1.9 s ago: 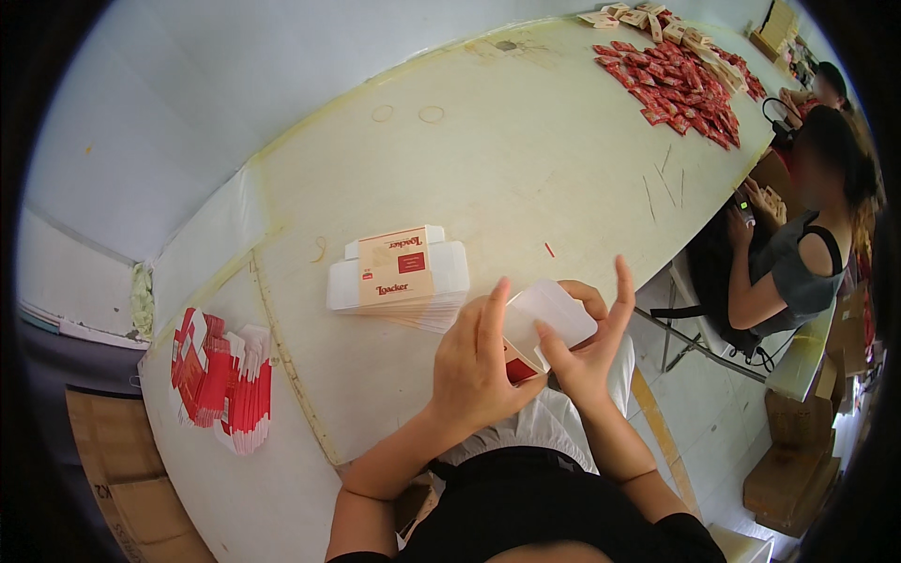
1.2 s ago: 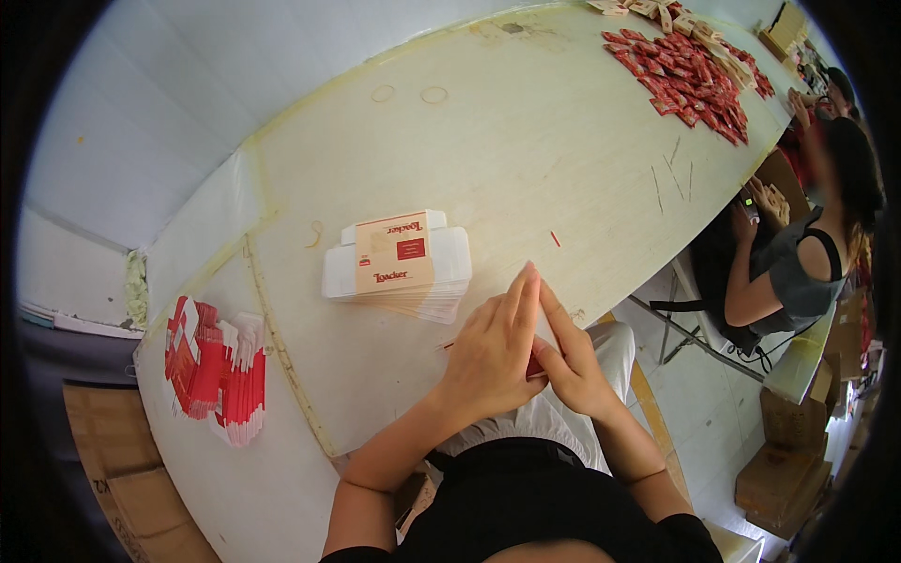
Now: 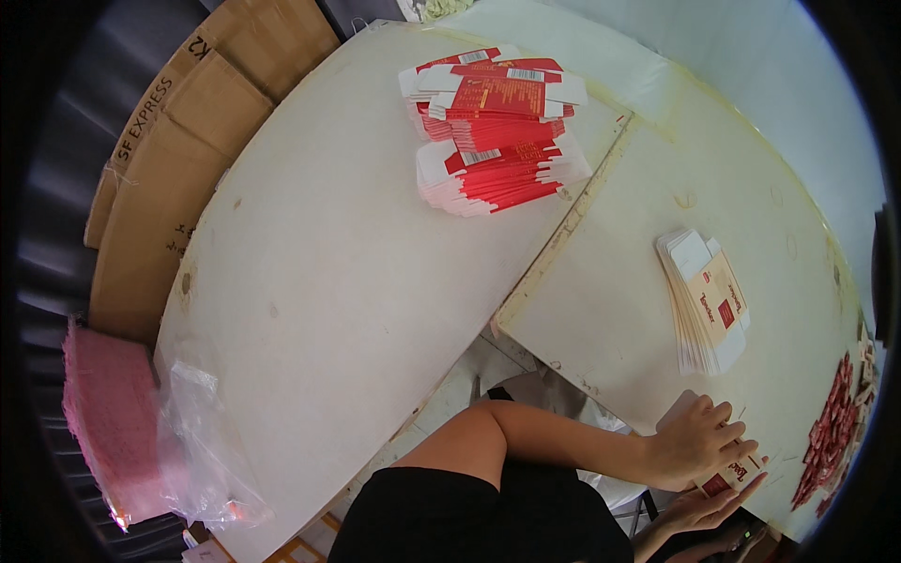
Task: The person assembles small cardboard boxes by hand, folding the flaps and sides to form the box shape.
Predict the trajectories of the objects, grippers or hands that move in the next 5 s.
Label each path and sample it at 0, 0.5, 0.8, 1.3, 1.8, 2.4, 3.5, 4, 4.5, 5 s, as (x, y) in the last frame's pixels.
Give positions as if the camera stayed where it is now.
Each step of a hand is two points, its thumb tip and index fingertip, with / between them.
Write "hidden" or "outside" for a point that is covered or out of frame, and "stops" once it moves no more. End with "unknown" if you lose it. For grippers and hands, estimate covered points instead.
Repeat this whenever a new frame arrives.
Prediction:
cream Loacker cardboard box: (721, 462) (702, 432) (712, 438) (705, 434) (775, 407) hidden hidden hidden hidden hidden
cream Loacker cardboard box: (715, 298) (715, 298) (715, 298) (715, 298) (715, 298) (691, 286) (727, 386) (715, 418) (719, 435) (721, 436)
left hand: (717, 467)/(747, 440) (675, 448)/(734, 403) (681, 450)/(738, 424) (674, 447)/(732, 426) (685, 406)/(735, 342) (672, 310)/(718, 282) (696, 400)/(763, 370) (687, 429)/(734, 424) (694, 441)/(748, 430) (693, 444)/(744, 433)
right hand: (741, 497)/(762, 479) (696, 448)/(748, 426) (702, 451)/(750, 442) (703, 450)/(742, 434) (791, 431)/(785, 417) (752, 455)/(754, 441) (737, 429)/(755, 403) (709, 436)/(753, 412) (732, 452)/(749, 413) (711, 451)/(755, 431)

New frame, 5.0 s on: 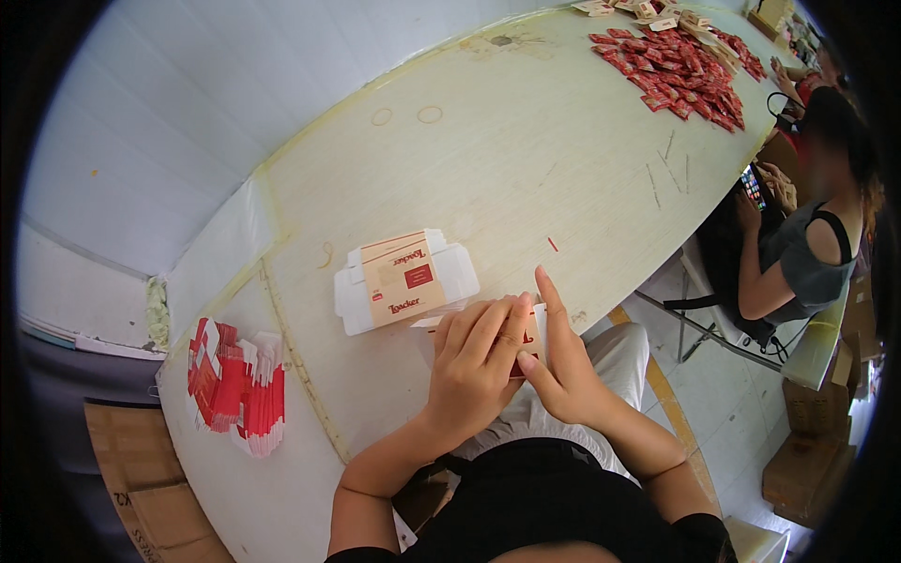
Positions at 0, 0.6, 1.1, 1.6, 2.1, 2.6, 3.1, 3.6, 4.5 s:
cream Loacker cardboard box: (500, 342) (498, 331) (647, 48) hidden hidden hidden hidden hidden hidden
cream Loacker cardboard box: (403, 281) (403, 281) (403, 281) (401, 280) (413, 286) (443, 320) (449, 332) (484, 338) (498, 339)
left hand: (522, 354)/(524, 300) (519, 344)/(528, 298) (450, 335)/(409, 246) (413, 316)/(411, 235) (437, 320)/(412, 235) (460, 347)/(435, 264) (471, 353)/(461, 278) (503, 341)/(512, 296) (510, 345)/(517, 282)
right hand: (521, 352)/(542, 272) (513, 358)/(532, 278) (689, 67)/(663, 65) (604, 249)/(594, 237) (548, 304)/(531, 266) (527, 326)/(515, 295) (528, 339)/(522, 297) (530, 313)/(554, 267) (516, 351)/(538, 280)

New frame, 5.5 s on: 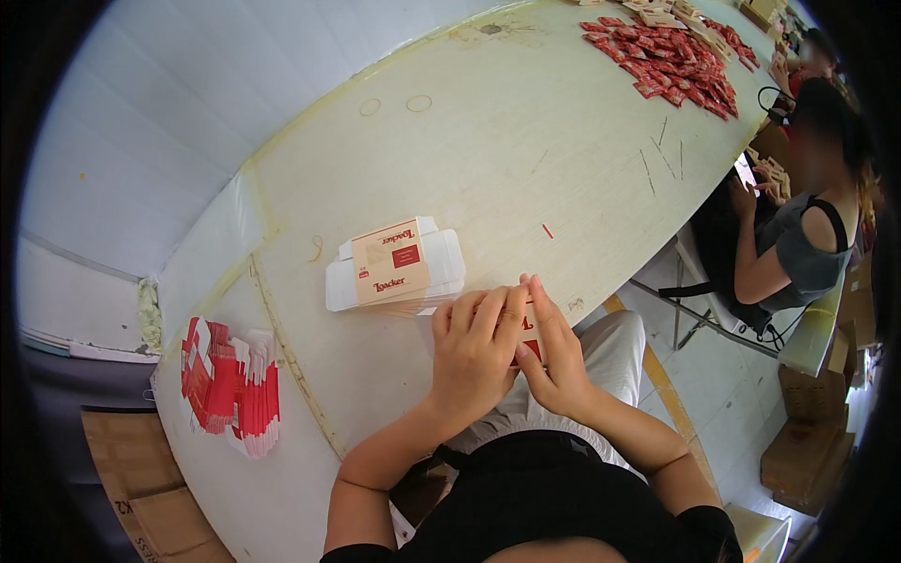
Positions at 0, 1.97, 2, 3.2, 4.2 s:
cream Loacker cardboard box: (390, 263) (472, 332) (474, 332) (500, 336) (539, 270)
left hand: (508, 338)/(523, 290) (497, 347)/(485, 279) (500, 346)/(493, 281) (518, 353)/(514, 283) (510, 353)/(473, 254)
right hand: (518, 344)/(537, 275) (544, 322)/(543, 263) (541, 323)/(544, 264) (545, 330)/(540, 263) (566, 238)/(558, 227)

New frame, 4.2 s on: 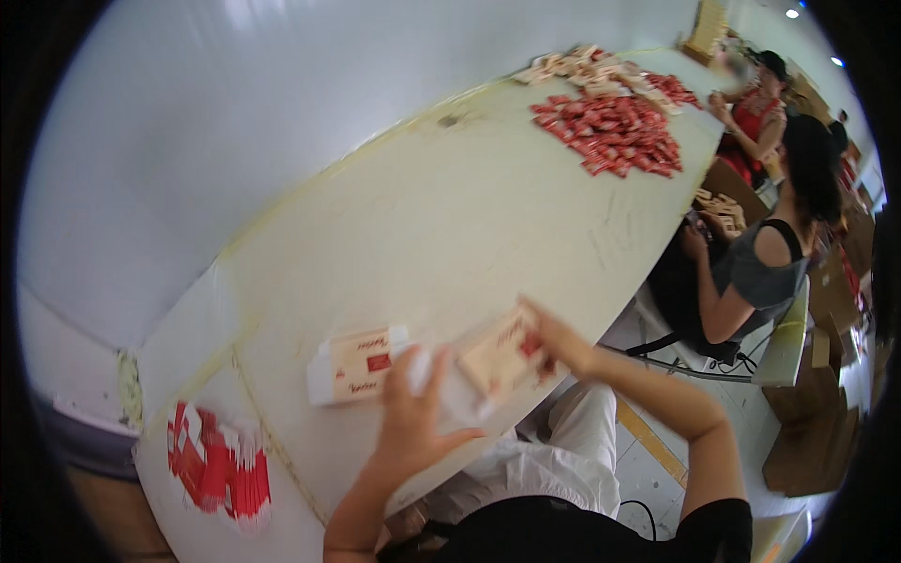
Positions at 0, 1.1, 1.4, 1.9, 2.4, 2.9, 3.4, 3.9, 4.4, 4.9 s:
cream Loacker cardboard box: (360, 366) (398, 391) (413, 404) (460, 416) (464, 411) (463, 409) (474, 403) (474, 405) (469, 403) (502, 333)
left hand: (483, 433)/(441, 352) (423, 419)/(390, 342) (440, 419)/(419, 363) (483, 419)/(484, 372) (484, 416)/(460, 356) (486, 413)/(469, 358) (487, 406)/(461, 350) (492, 408)/(472, 350) (484, 404)/(469, 353) (476, 415)/(423, 337)
right hand: (526, 325)/(519, 313) (497, 398)/(472, 357) (502, 397)/(484, 357) (483, 402)/(482, 338) (494, 418)/(492, 346) (495, 417)/(492, 351) (490, 417)/(503, 356) (515, 416)/(501, 359) (490, 417)/(494, 366) (541, 316)/(518, 309)

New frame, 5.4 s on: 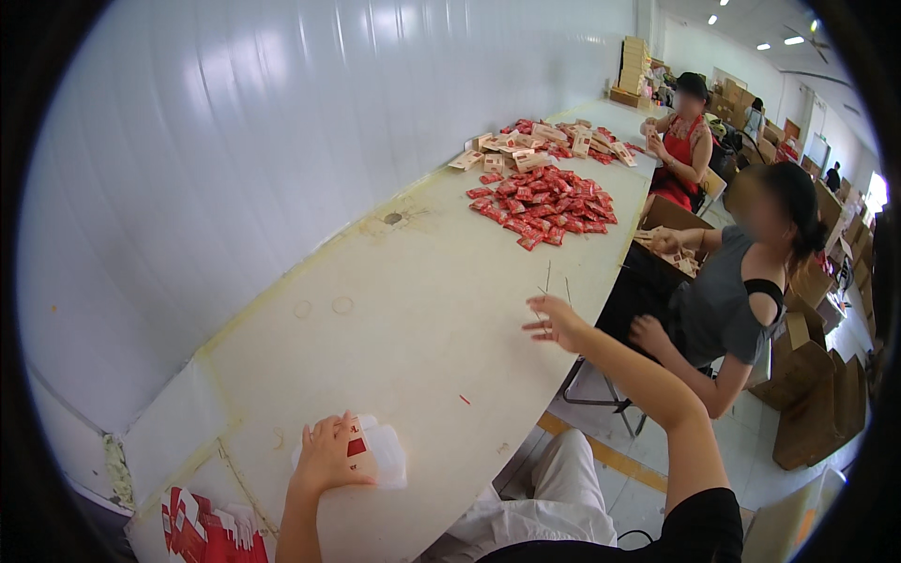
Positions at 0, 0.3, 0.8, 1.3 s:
cream Loacker cardboard box: (346, 450) (343, 452) (377, 464) (410, 470)
left hand: (371, 484)/(343, 415) (369, 480)/(346, 413) (415, 478)/(377, 421) (441, 477)/(423, 434)
right hand: (529, 304)/(525, 302) (536, 353)/(525, 344) (462, 456)/(438, 424) (445, 453)/(437, 413)

